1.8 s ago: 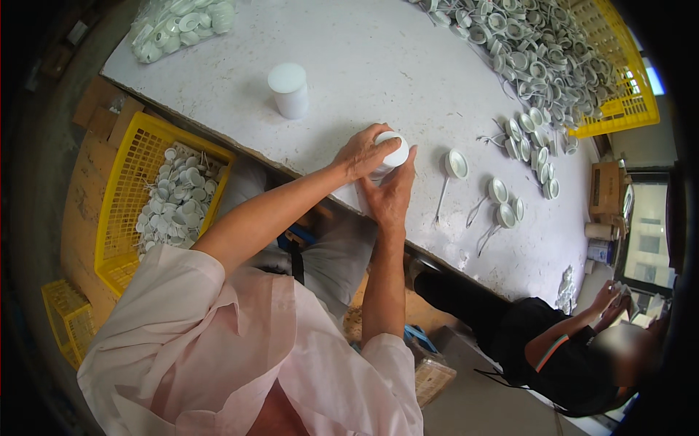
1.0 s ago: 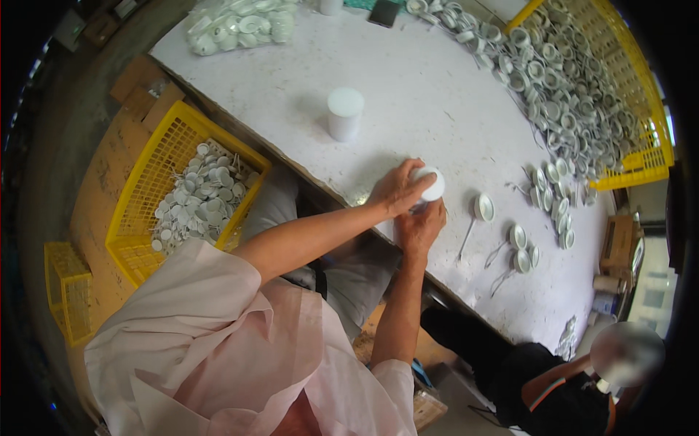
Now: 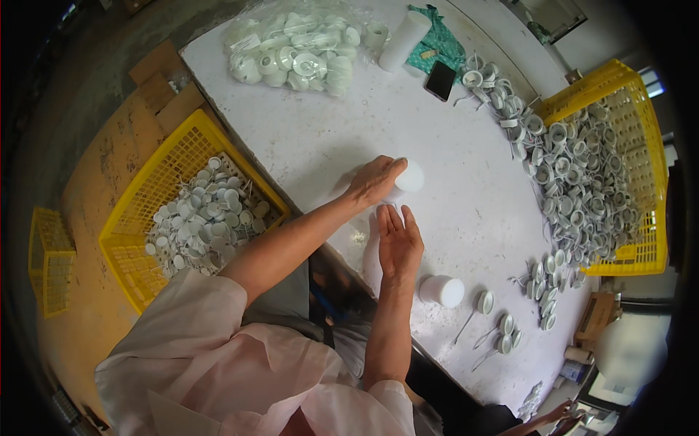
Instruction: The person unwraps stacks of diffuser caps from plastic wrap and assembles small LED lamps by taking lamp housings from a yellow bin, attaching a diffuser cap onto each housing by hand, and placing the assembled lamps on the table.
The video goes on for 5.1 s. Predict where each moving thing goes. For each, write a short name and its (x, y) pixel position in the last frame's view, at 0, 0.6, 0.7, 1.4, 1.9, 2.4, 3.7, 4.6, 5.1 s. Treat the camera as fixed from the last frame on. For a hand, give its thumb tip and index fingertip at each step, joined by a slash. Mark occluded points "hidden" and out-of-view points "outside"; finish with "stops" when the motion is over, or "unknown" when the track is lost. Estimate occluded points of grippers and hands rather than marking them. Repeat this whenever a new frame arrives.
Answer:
stack of white diffuser caps: (404, 178) (399, 100) (400, 113) stops
white lamp housing with wire: (485, 302) (485, 302) (485, 302) (478, 322) (407, 345) (372, 317) (378, 324) (373, 322) (350, 313)
round white diffuser cap: hidden hidden hidden hidden hidden (452, 282) (395, 326) (372, 322) (350, 313)
left hand: (403, 160)/(397, 170) (386, 77)/(376, 87) (387, 78)/(371, 87) (398, 344)/(415, 318) (399, 371)/(421, 324) (369, 344)/(380, 300) (370, 351)/(391, 307) (374, 325)/(386, 309) (346, 322)/(357, 294)
right hand: (411, 217)/(401, 208) (389, 134)/(388, 132) (409, 214)/(423, 199) (457, 322)/(498, 323) (391, 350)/(435, 343) (466, 286)/(466, 293) (402, 329)/(403, 325) (375, 323)/(385, 323) (365, 320)/(371, 319)

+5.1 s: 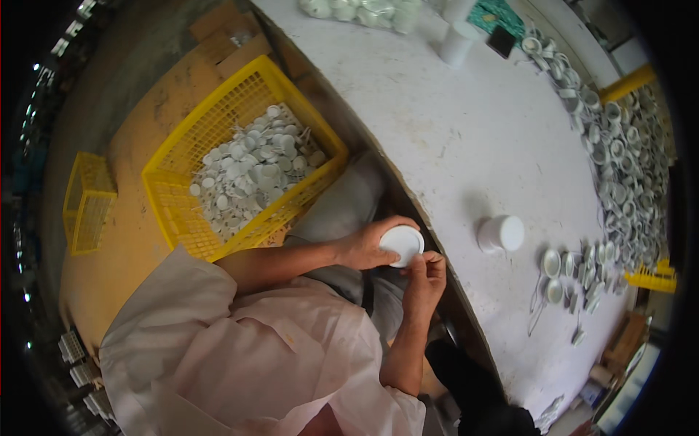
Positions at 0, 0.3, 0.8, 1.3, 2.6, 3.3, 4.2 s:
white lamp housing with wire: (401, 245) (297, 152) hidden hidden hidden hidden hidden
white lamp housing with wire: (550, 263) (550, 263) (552, 268) (511, 284) (466, 222) (430, 204) (444, 222)
round white diffuser cap: (401, 245) (297, 152) hidden hidden hidden hidden hidden
round white diffuser cap: hidden hidden hidden hidden (512, 229) (515, 178) (509, 240)
left hand: (395, 254)/(412, 223) (277, 151)/(273, 137) (263, 170)/(263, 161) (423, 296)/(443, 279) (455, 238)/(464, 210) (412, 196)/(435, 188) (427, 194)/(451, 212)
right hand: (417, 257)/(423, 257) (480, 280)/(482, 278) (540, 279)/(548, 285) (498, 301)/(501, 306) (503, 278)/(498, 265) (523, 185)/(522, 199) (511, 245)/(507, 246)

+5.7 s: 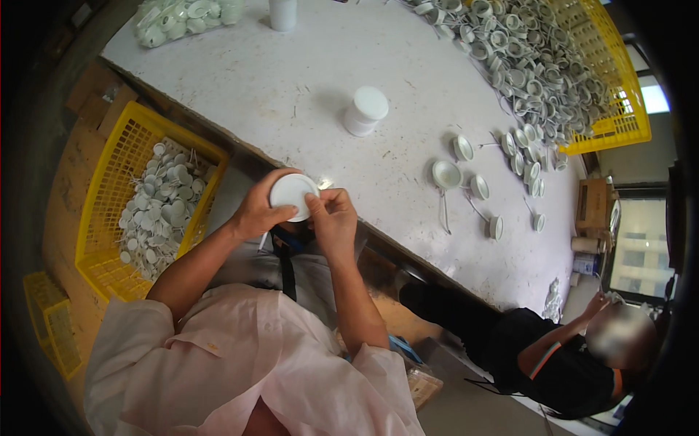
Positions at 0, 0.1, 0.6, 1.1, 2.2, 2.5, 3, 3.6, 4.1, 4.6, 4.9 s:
white lamp housing with wire: (294, 197) (260, 183) hidden hidden hidden hidden hidden hidden hidden hidden hidden
white lamp housing with wire: (446, 174) (446, 174) (443, 175) (304, 174) (260, 184) (281, 193) (323, 191) (337, 196) (329, 197) stops
round white diffuser cap: (294, 197) (260, 183) hidden hidden hidden hidden hidden hidden hidden hidden hidden
round white diffuser cap: hidden hidden hidden (366, 101) (374, 105) (401, 126) (392, 183) (338, 196) (329, 196) stops
left hand: (291, 206)/(293, 173) (258, 193)/(256, 162) (139, 194)/(132, 188) (326, 211)/(316, 152) (294, 218)/(278, 170) (306, 225)/(293, 175) (332, 226)/(330, 167) (342, 210)/(342, 171) (328, 201)/(335, 173) (332, 195)/(337, 175) (321, 194)/(329, 174)
right hand: (308, 197)/(316, 196) (343, 194)/(355, 187) (441, 206)/(444, 209) (328, 219)/(329, 222) (395, 109)/(394, 124) (418, 133)/(410, 138) (398, 185)/(394, 190) (351, 197)/(351, 190) (340, 195)/(348, 194) (339, 196)/(349, 198) (334, 200)/(346, 200)

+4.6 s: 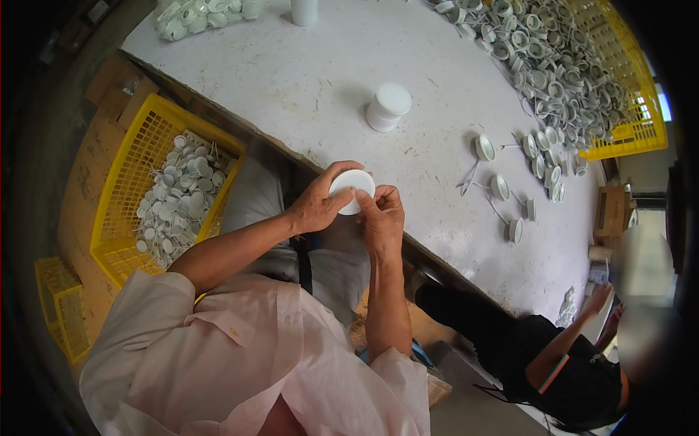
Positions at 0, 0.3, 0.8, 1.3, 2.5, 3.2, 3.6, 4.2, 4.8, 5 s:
white lamp housing with wire: (352, 191) (343, 189) (166, 167) hidden hidden hidden hidden hidden hidden hidden
white lamp housing with wire: (514, 230) (514, 230) (516, 234) (476, 223) (321, 193) (340, 174) (344, 177) (340, 182) (221, 159) (181, 172)
round white diffuser cap: (352, 191) (347, 189) (166, 167) hidden hidden hidden hidden hidden hidden hidden
round white diffuser cap: hidden hidden hidden (397, 100) (412, 111) (374, 180) (348, 179) (342, 182) (220, 159) (180, 173)
left hand: (353, 189)/(360, 170) (342, 189)/(351, 169) (160, 161)/(162, 158) (238, 186)/(244, 172) (320, 218)/(322, 172) (340, 205)/(344, 151) (344, 188)/(344, 154) (336, 179)/(343, 159) (228, 161)/(220, 147) (178, 172)/(174, 166)
right hand: (361, 191)/(371, 194) (355, 195)/(367, 196) (510, 229)/(527, 247) (460, 228)/(499, 232) (420, 109)/(419, 125) (382, 180)/(379, 177) (349, 179)/(358, 174) (343, 181)/(359, 185) (459, 218)/(459, 221) (501, 235)/(502, 244)

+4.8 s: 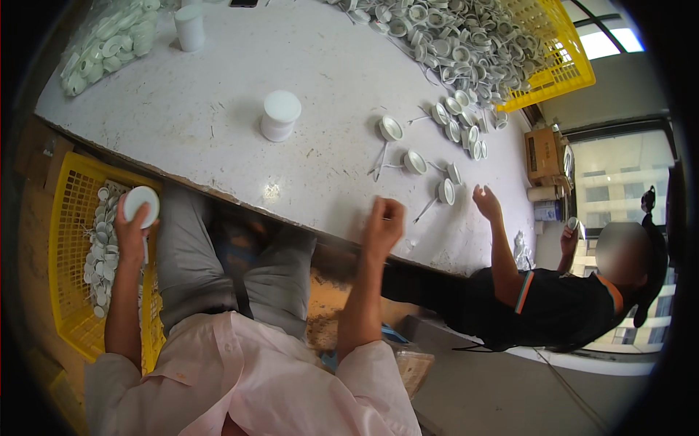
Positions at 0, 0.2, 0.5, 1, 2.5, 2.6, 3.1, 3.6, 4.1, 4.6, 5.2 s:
white lamp housing with wire: (140, 206) (109, 228) hidden hidden hidden hidden hidden hidden hidden hidden hidden
white lamp housing with wire: (446, 192) (446, 192) (436, 188) (345, 191) (210, 211) (211, 213) (234, 205) (246, 203) (237, 206) (230, 215) (123, 251)
round white diffuser cap: (140, 206) (109, 228) hidden hidden hidden hidden hidden hidden hidden hidden hidden
round white diffuser cap: hidden hidden hidden (289, 106) (304, 111) (308, 117) (312, 165) (251, 204) (240, 204) (234, 214) (125, 250)
left hand: (146, 207)/(137, 194) (107, 228)/(102, 223) (92, 264)/(85, 263) (240, 233)/(240, 198) (236, 231)/(223, 199) (237, 233)/(224, 200) (257, 224)/(238, 182) (259, 209)/(250, 177) (247, 205)/(245, 179) (240, 215)/(240, 188) (129, 258)/(118, 248)
right hand: (378, 203)/(381, 205) (428, 206)/(432, 214) (426, 216)/(429, 223) (348, 239)/(349, 243) (321, 111)/(318, 127) (326, 117)/(321, 131) (321, 170)/(320, 174) (266, 204)/(269, 194) (253, 206)/(264, 195) (249, 213)/(260, 211) (294, 205)/(294, 208)

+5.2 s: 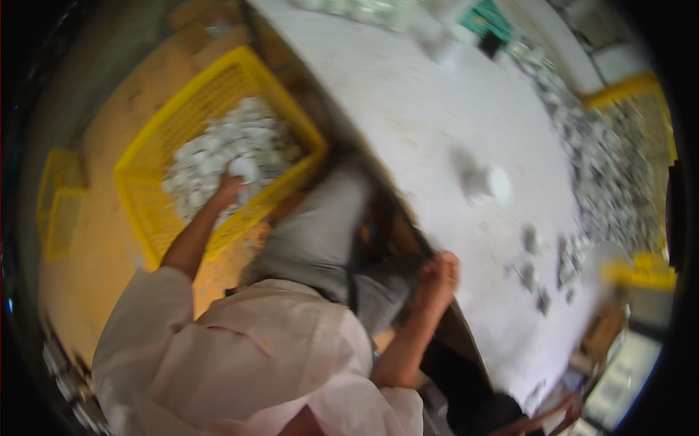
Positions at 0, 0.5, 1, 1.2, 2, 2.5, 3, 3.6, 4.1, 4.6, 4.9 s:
white lamp housing with wire: hidden hidden (528, 294) (523, 302) (467, 255) (431, 198) (436, 217) (442, 239) (436, 238) (414, 221) (282, 160)
round white diffuser cap: (499, 184) (499, 184) (499, 184) (499, 184) (499, 184) (499, 184) (495, 213) (454, 248) (449, 243) (424, 225) (284, 160)
left hand: (243, 179)/(235, 162) (230, 170)/(229, 156) (292, 165)/(298, 158) (359, 218)/(368, 215) (473, 287)/(477, 247) (433, 228)/(431, 182) unknown
right hand: (441, 254)/(440, 257) (489, 303)/(486, 304) (513, 306)/(516, 313) (510, 315)/(508, 320) (441, 295)/(435, 294) (490, 218)/(482, 221) (493, 221)/(484, 222) (453, 246)/(448, 241) (441, 241)/(445, 242) (434, 242)/(438, 246) (468, 268)/(466, 271)

